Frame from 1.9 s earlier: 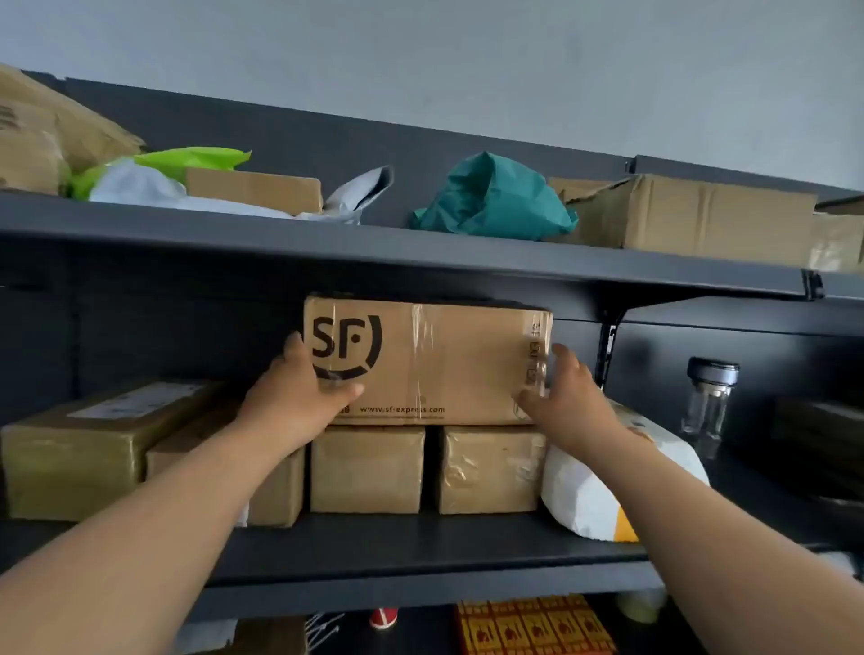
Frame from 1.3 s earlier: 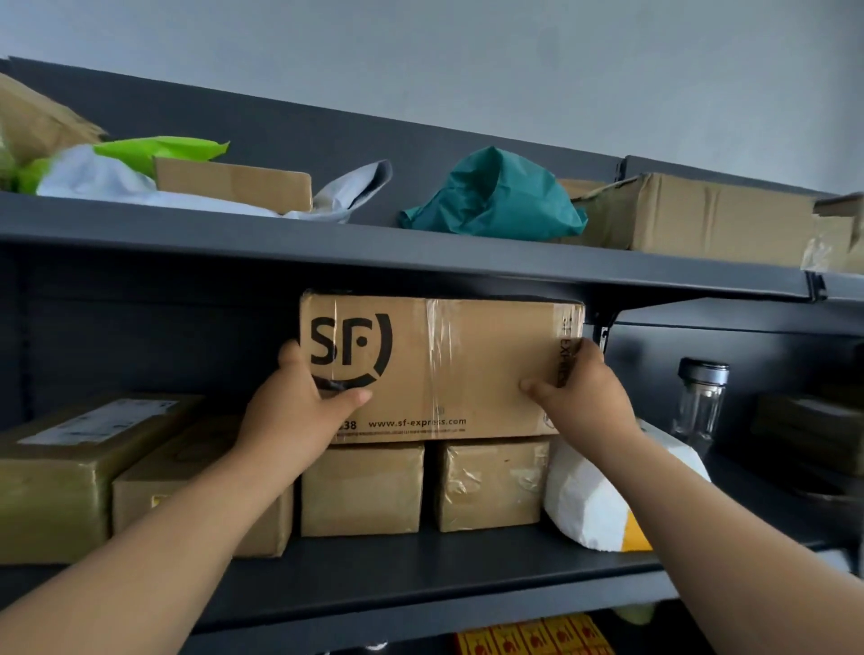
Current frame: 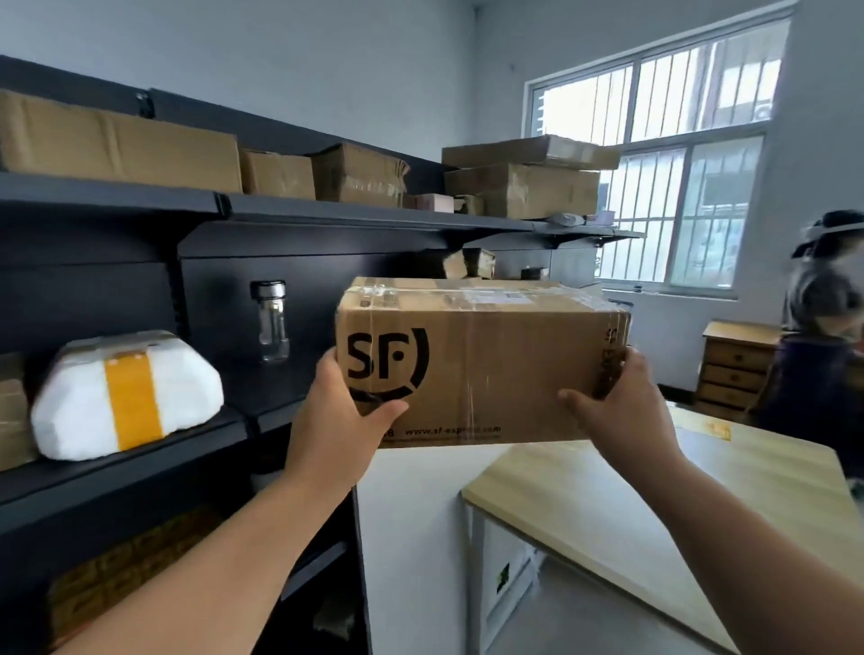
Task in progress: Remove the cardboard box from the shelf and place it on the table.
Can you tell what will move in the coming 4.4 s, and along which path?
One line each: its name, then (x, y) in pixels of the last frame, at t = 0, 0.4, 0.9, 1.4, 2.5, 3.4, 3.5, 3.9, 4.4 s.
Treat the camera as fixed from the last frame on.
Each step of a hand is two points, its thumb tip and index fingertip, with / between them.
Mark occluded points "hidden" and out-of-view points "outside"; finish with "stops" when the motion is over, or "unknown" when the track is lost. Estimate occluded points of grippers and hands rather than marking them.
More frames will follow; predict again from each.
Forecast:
large SF cardboard box: (481, 365) (557, 384) (573, 394) (596, 392) (595, 397) (616, 402) stops
left hand: (406, 396)/(359, 347) (500, 398)/(470, 367) (528, 382)/(509, 379) (559, 384)/(547, 384) (564, 398)/(553, 395) (561, 360)/(548, 336) (557, 356)/(541, 332) (510, 350)/(487, 319) (375, 368)/(335, 329)
right hand: (562, 391)/(605, 353) (619, 414)/(658, 391) (620, 421)/(651, 409) (637, 414)/(655, 407) (633, 420)/(639, 420) (600, 365)/(606, 348) (596, 360)/(600, 341) (551, 349)/(550, 329) (423, 360)/(419, 331)

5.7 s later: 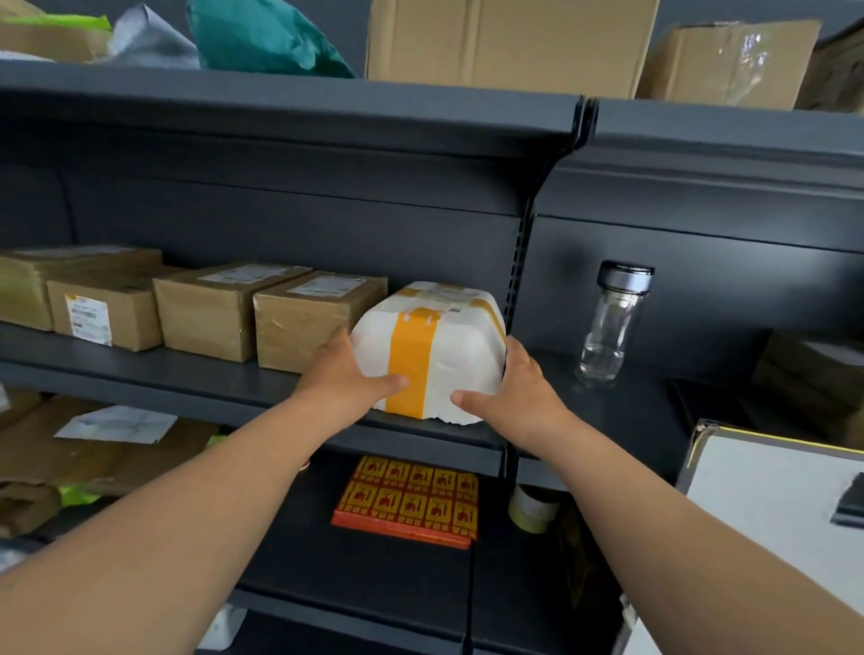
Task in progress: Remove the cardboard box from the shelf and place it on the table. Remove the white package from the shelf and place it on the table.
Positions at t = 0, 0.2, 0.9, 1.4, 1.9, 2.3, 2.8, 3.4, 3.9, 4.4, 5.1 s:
white package with orange tape: (428, 351) (442, 353) (416, 422) outside hidden outside outside outside outside outside outside
left hand: (410, 379)/(360, 334) (421, 377)/(365, 321) (346, 513)/(303, 363) unknown
right hand: (453, 391)/(507, 330) (470, 391)/(517, 336) (442, 569)/(553, 442) unknown

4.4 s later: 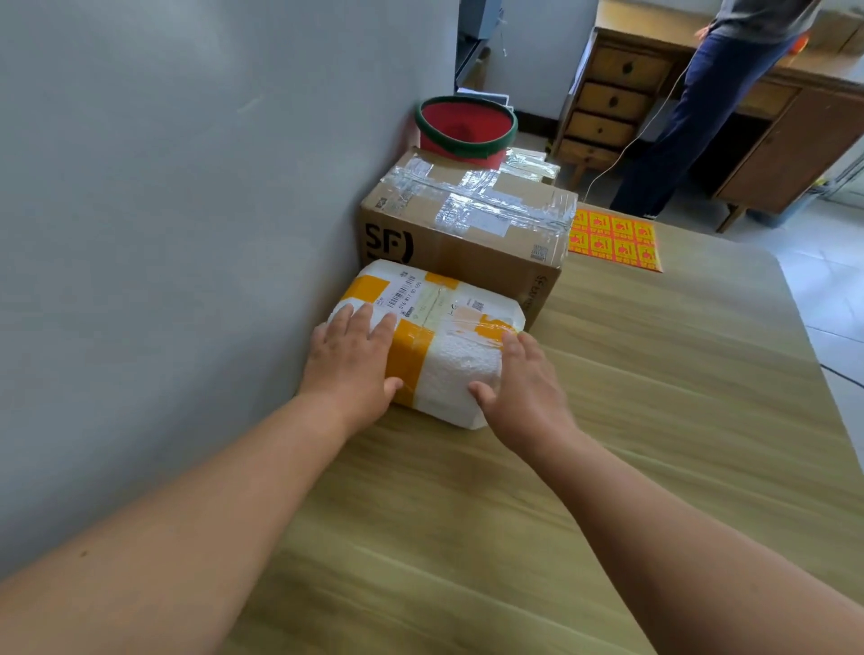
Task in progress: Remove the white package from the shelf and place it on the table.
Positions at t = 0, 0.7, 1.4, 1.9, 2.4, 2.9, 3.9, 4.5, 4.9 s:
white package with orange tape: (425, 339) (433, 321) stops

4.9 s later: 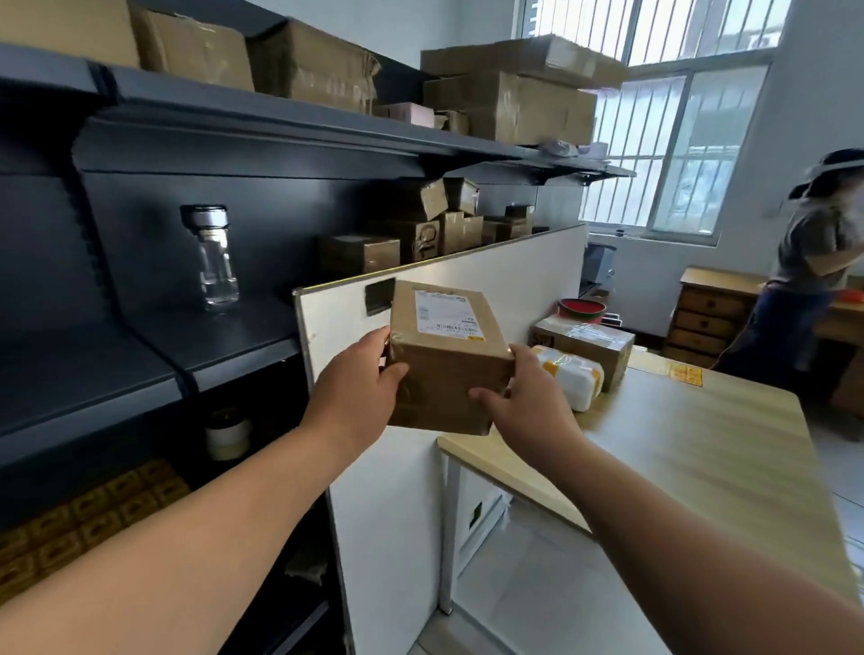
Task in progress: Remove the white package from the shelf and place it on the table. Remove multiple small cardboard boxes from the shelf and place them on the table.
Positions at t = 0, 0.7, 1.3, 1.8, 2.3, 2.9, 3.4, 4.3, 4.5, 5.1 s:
small cardboard box with top label: (447, 357) (562, 397) (540, 389) (537, 390) (536, 385) stops
left hand: (404, 352)/(410, 320) (543, 387)/(538, 374) (527, 387)/(519, 373) (552, 404)/(537, 387) (546, 394)/(530, 379) (493, 377)/(472, 358) (336, 445)/(287, 401) outside outside outside
right hand: (472, 388)/(495, 352) (587, 410)/(596, 389) (559, 399)/(560, 380) (569, 398)/(565, 382) (575, 382)/(566, 371) (507, 371)/(500, 357) (379, 423)/(364, 387) outside outside outside

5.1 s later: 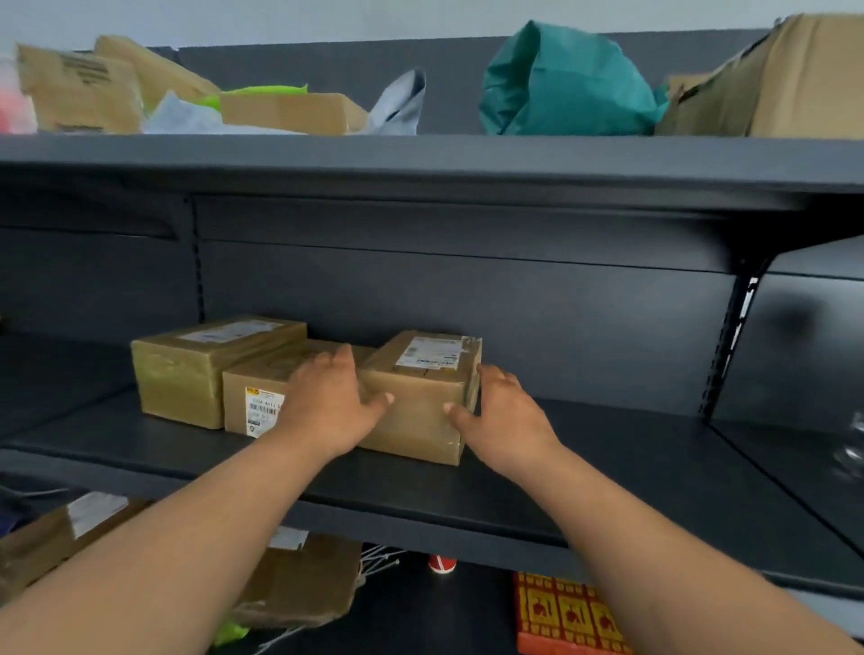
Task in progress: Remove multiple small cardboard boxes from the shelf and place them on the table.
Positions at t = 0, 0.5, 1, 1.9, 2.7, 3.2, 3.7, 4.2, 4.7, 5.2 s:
small cardboard box marked 8-1: (420, 393) (452, 394) (666, 422) hidden outside outside outside outside stops
left hand: (394, 389)/(343, 339) (419, 383)/(391, 368) (654, 458)/(604, 397) unknown
right hand: (444, 400)/(470, 368) (457, 401)/(484, 396) (727, 486)/(765, 436) unknown

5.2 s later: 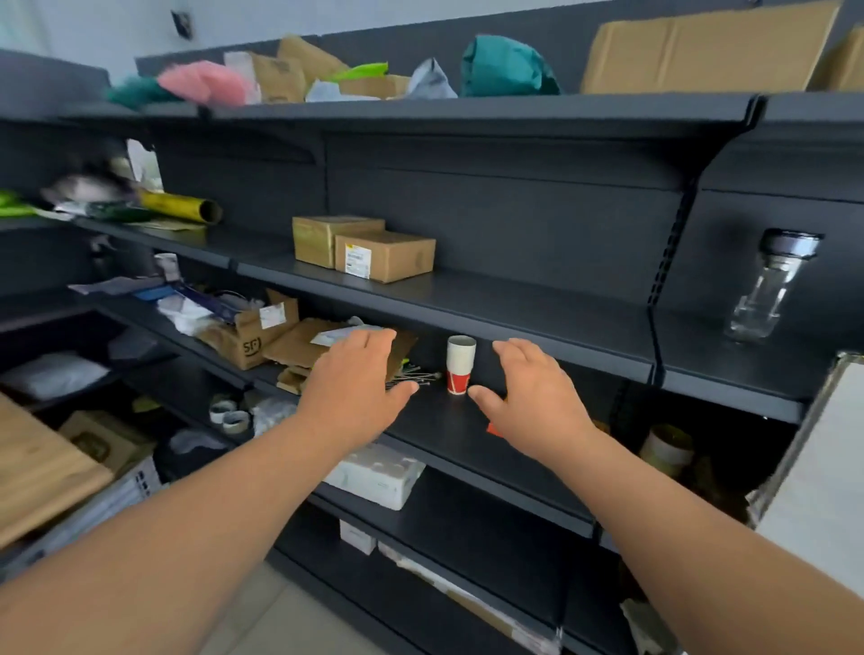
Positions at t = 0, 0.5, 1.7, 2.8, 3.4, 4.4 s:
cardboard box with mouse drawing: (383, 255) (383, 255) (374, 244) (498, 248) outside outside
left hand: (418, 375)/(392, 320) (382, 276)/(356, 240) (358, 257)/(350, 232) (473, 262)/(468, 234) (836, 507)/(839, 455) outside
right hand: (470, 381)/(494, 336) (419, 284)/(438, 254) (406, 264)/(424, 257) (518, 285)/(558, 254) outside outside

